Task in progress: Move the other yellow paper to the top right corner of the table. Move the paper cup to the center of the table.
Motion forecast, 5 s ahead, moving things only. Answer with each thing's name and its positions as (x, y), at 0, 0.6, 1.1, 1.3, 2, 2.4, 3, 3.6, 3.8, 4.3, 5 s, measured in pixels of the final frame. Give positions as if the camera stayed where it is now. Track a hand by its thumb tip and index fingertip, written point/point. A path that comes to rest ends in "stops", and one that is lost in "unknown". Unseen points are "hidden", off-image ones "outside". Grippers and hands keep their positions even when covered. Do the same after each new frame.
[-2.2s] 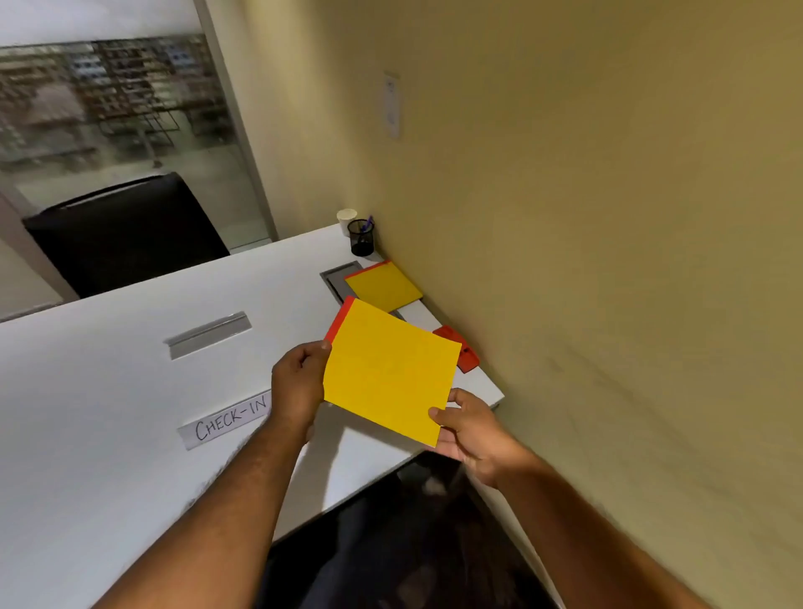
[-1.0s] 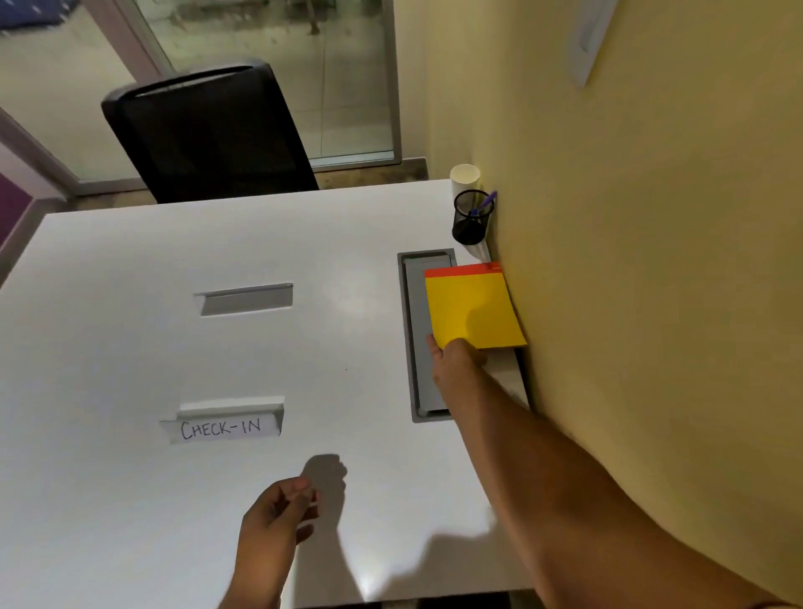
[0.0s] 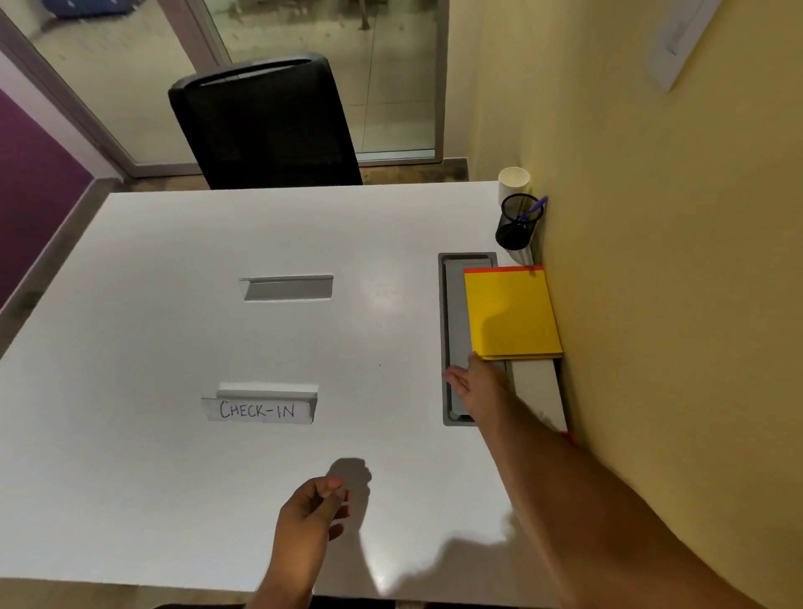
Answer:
left hand: (336, 495)/(343, 489) (329, 491)/(336, 481) outside outside outside outside outside outside outside (31, 83)/(48, 75) (172, 25)/(179, 17)
right hand: (466, 359)/(456, 368) (407, 406)/(408, 416) outside outside outside outside outside outside outside/(3, 174) (66, 107)/(85, 111) (165, 6)/(172, 4)

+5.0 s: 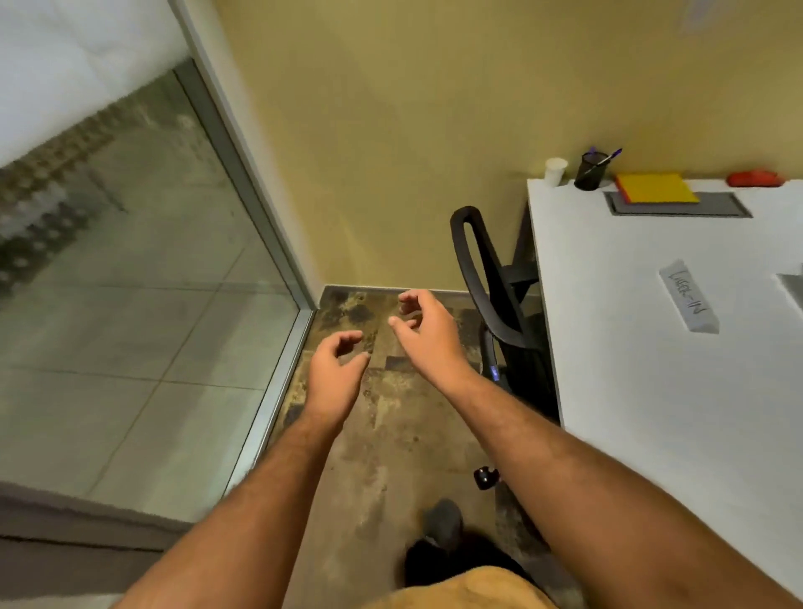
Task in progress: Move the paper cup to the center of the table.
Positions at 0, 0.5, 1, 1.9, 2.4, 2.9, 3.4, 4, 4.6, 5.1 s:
white paper cup: (556, 166) (556, 166) (556, 166) (556, 166) (557, 159) (598, 169) (656, 225) (647, 233) stops
white paper cup: (555, 175) (555, 175) (555, 175) (555, 175) (548, 166) (584, 175) (594, 205) (589, 212) (568, 223) (532, 287)
left hand: (365, 350)/(362, 331) (416, 216)/(417, 207) (450, 157)/(454, 154) (495, 143)/(501, 138) (522, 147)/(531, 137) (573, 173)/(592, 166) (586, 191)/(600, 195) (578, 201)/(597, 201) (544, 220)/(576, 217) (499, 278)/(546, 270)
right hand: (394, 311)/(400, 296) (450, 196)/(460, 188) (476, 158)/(486, 155) (538, 159)/(561, 158) (552, 154)/(552, 160) (600, 156)/(591, 158) (641, 215)/(641, 218) (625, 201)/(633, 210) (555, 203)/(563, 211) (502, 267)/(515, 274)

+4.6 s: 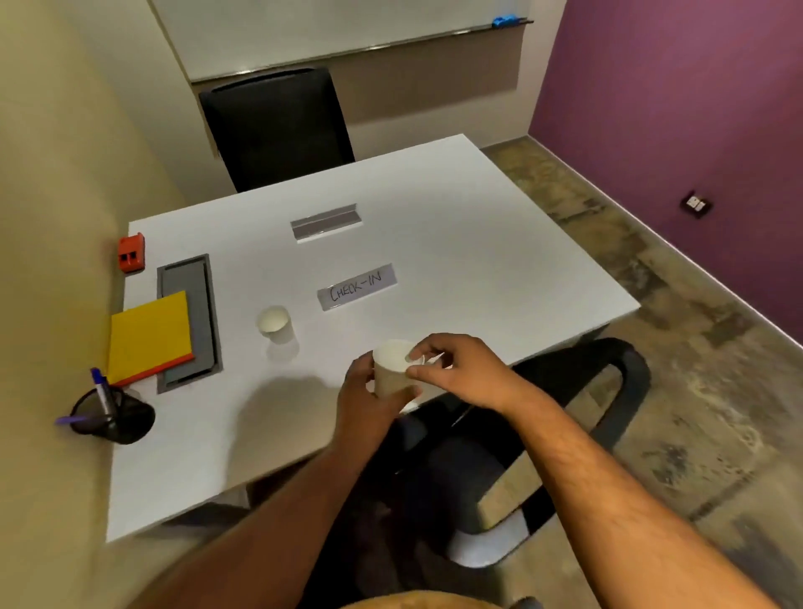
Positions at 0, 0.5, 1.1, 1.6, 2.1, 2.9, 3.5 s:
white paper cup: (395, 368) (620, 350) (669, 252) (676, 209) (675, 160) (513, 121) (414, 145)
left hand: (428, 391)/(397, 355) (650, 376)/(603, 328) (695, 268)/(658, 240) (698, 220)/(662, 202) (705, 153)/(660, 155) (524, 157)/(503, 155) (463, 165)/(455, 165)
right hand: (418, 374)/(420, 362) (656, 368)/(652, 351) (692, 256)/(683, 230) (708, 204)/(690, 188) (696, 159)/(674, 144) (530, 120)/(509, 106) (430, 141)/(407, 135)

